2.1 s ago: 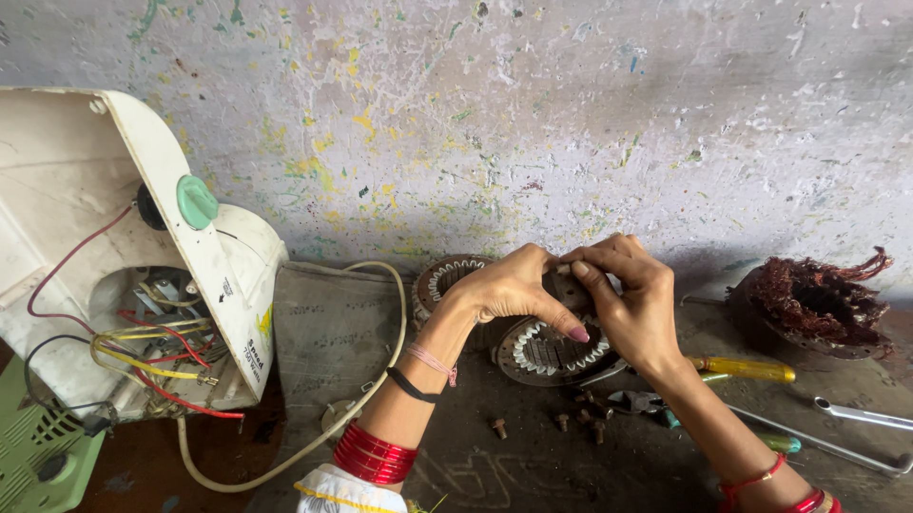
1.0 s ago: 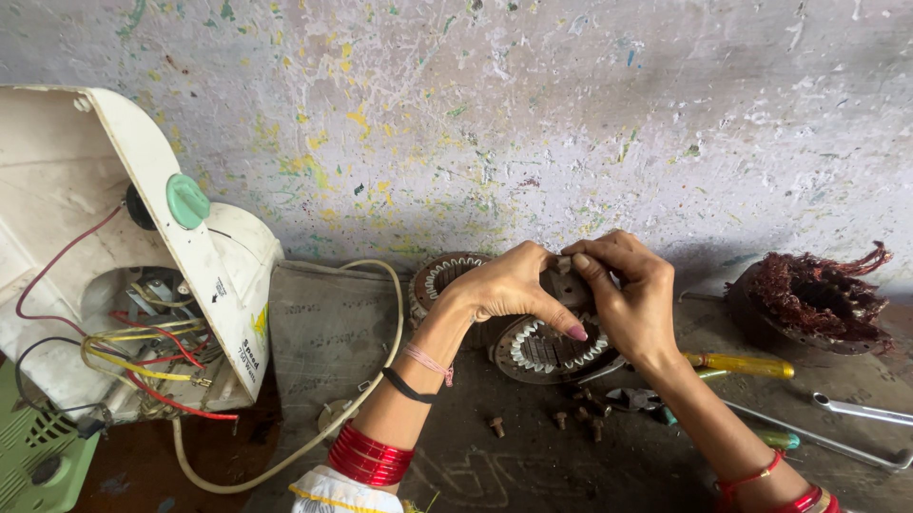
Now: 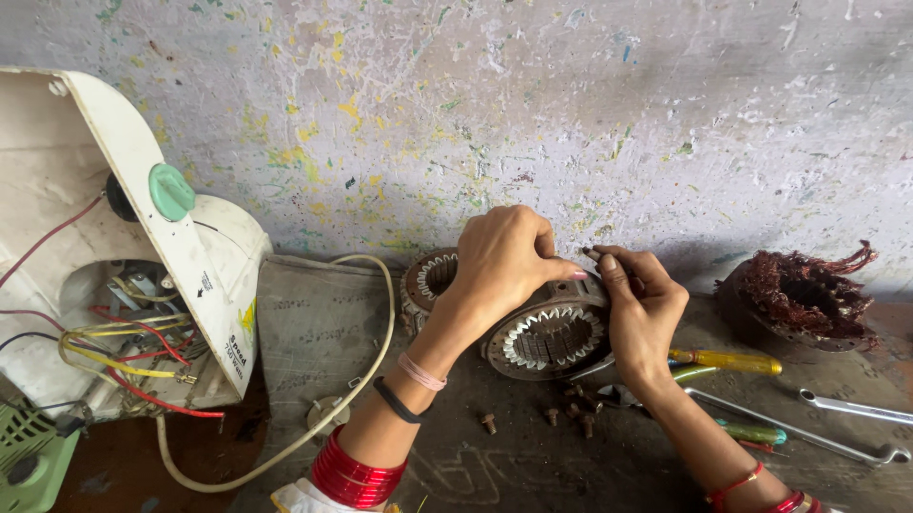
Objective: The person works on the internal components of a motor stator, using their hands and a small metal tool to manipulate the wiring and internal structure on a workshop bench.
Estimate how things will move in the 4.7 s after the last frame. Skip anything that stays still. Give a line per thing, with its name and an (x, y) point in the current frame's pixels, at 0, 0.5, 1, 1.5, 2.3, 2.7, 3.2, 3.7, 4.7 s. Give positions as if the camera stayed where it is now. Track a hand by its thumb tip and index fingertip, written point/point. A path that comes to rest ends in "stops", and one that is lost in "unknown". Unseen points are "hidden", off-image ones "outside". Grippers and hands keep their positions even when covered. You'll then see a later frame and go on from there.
left hand: (581, 274)/(543, 261) (579, 267)/(544, 260) (576, 268)/(540, 266) (578, 267)/(544, 265) (572, 268)/(537, 265) (572, 266)/(541, 266) (567, 239)/(514, 264) (569, 251)/(533, 264) (574, 271)/(540, 266)

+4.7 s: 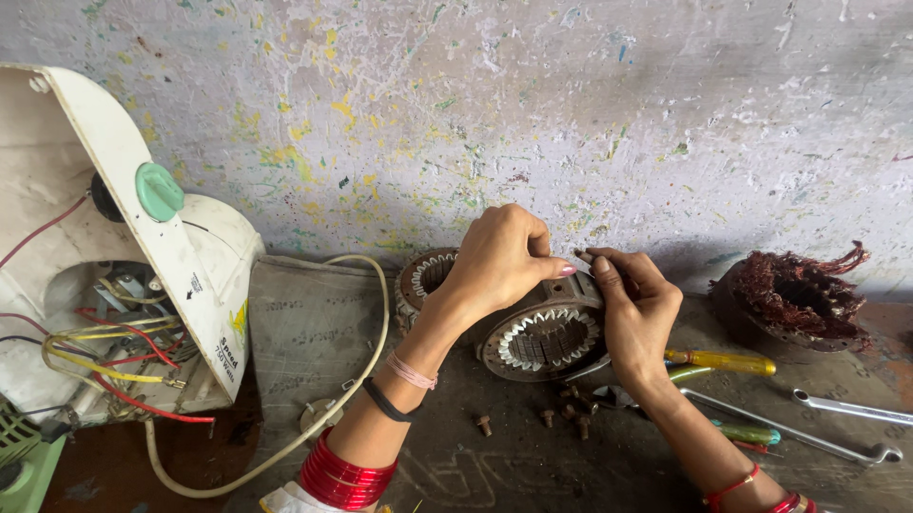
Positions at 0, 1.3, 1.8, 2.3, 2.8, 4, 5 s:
rusty bolt: (484, 425) (484, 425) (484, 425) (484, 425) hidden (557, 276) (540, 273)
left hand: (572, 271)/(537, 266) (567, 252)/(538, 262) (566, 242)/(560, 218) (523, 413)/(506, 411) (502, 436)/(491, 426) (559, 284)/(551, 275) (544, 285)/(538, 268)
right hand: (601, 261)/(593, 251) (601, 261)/(594, 250) (599, 260)/(592, 251) (606, 261)/(599, 253) (607, 262)/(601, 251) (595, 269)/(594, 253) (590, 284)/(594, 265)

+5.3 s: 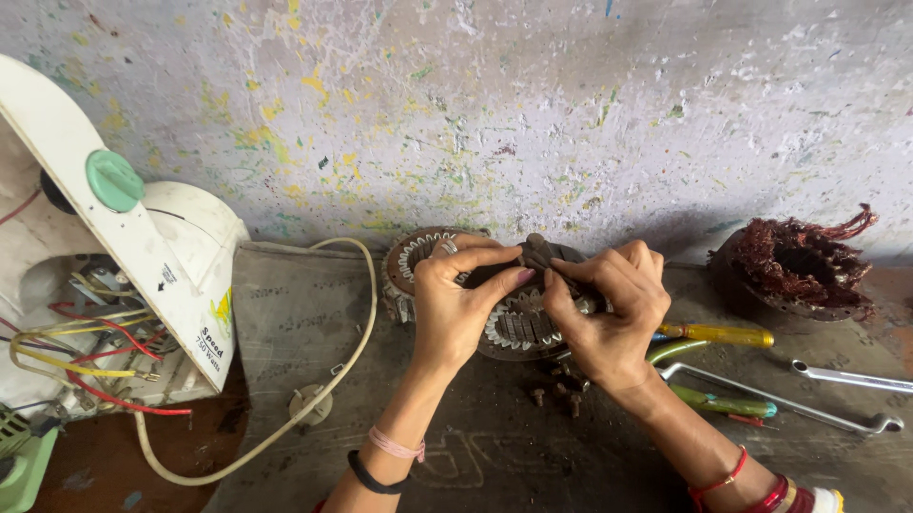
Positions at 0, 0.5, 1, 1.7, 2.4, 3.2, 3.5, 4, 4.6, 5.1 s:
small dark metal tool: (549, 265) (563, 249) (551, 258) (547, 257) (548, 259) (547, 257) (547, 257) (547, 258) (549, 257) (564, 247)
right hand: (550, 275)/(556, 266) (578, 255)/(585, 261) (555, 267)/(566, 266) (556, 271)/(567, 272) (554, 273)/(564, 273) (553, 269)/(564, 272) (554, 270)/(564, 271) (556, 271)/(565, 273) (551, 266)/(559, 268) (572, 253)/(577, 248)

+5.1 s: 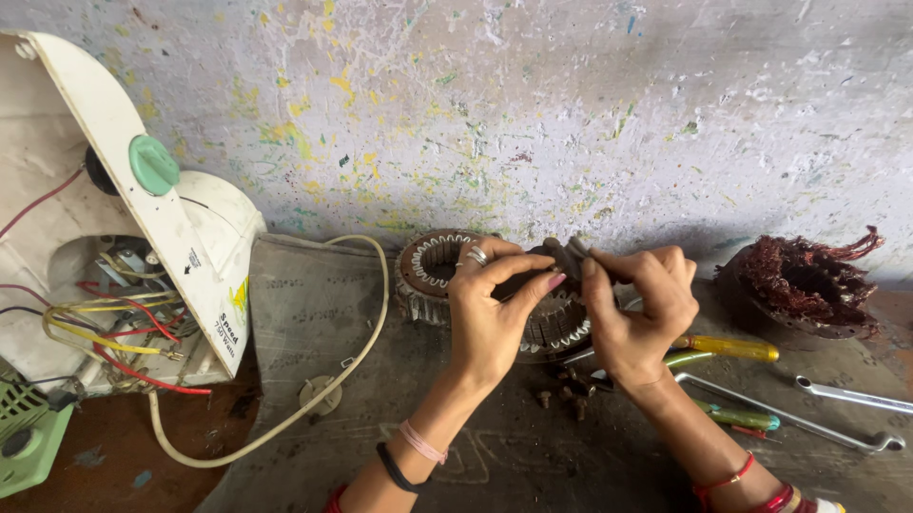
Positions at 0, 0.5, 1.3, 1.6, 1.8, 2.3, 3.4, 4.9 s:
small dark metal tool: (583, 252) (598, 239) (571, 260) (567, 265) (569, 262) (578, 252) (575, 256) (571, 259)
left hand: (557, 276)/(550, 261) (545, 265)/(543, 245) (553, 275)/(545, 254) (551, 272)/(527, 271) (555, 271)/(528, 273) (556, 269)/(529, 273) (557, 269)/(522, 267) (546, 269)/(543, 257)
right hand: (591, 259)/(596, 254) (597, 250)/(611, 232) (579, 272)/(584, 264) (574, 278)/(580, 271) (578, 273)/(582, 267) (588, 259)/(590, 256) (594, 250)/(589, 240) (588, 259)/(584, 252)

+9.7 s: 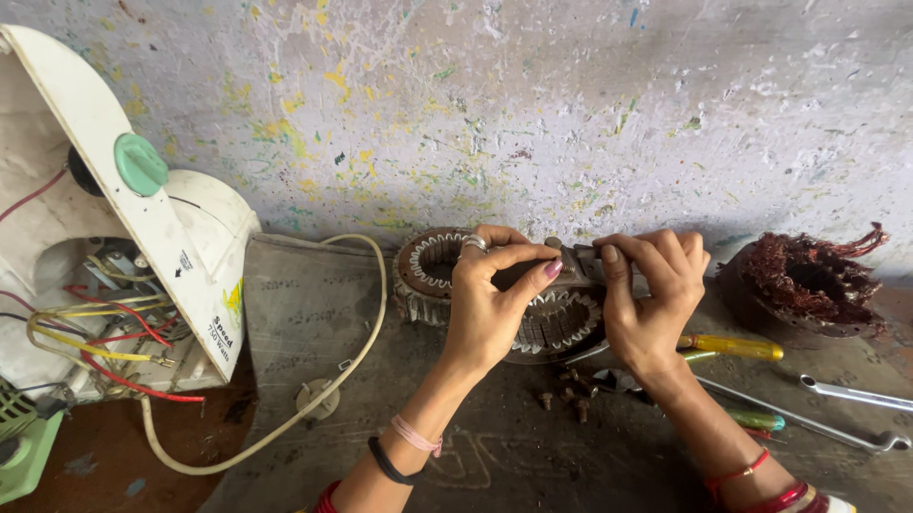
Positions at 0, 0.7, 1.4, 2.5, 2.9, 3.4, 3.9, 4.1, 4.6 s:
right hand: (604, 245)/(603, 239) (599, 252)/(597, 246) (595, 254)/(595, 247) (594, 260)/(591, 256) (597, 255)/(593, 249) (601, 253)/(595, 251) (595, 259)/(591, 256) (603, 253)/(597, 250) (595, 258)/(586, 254)

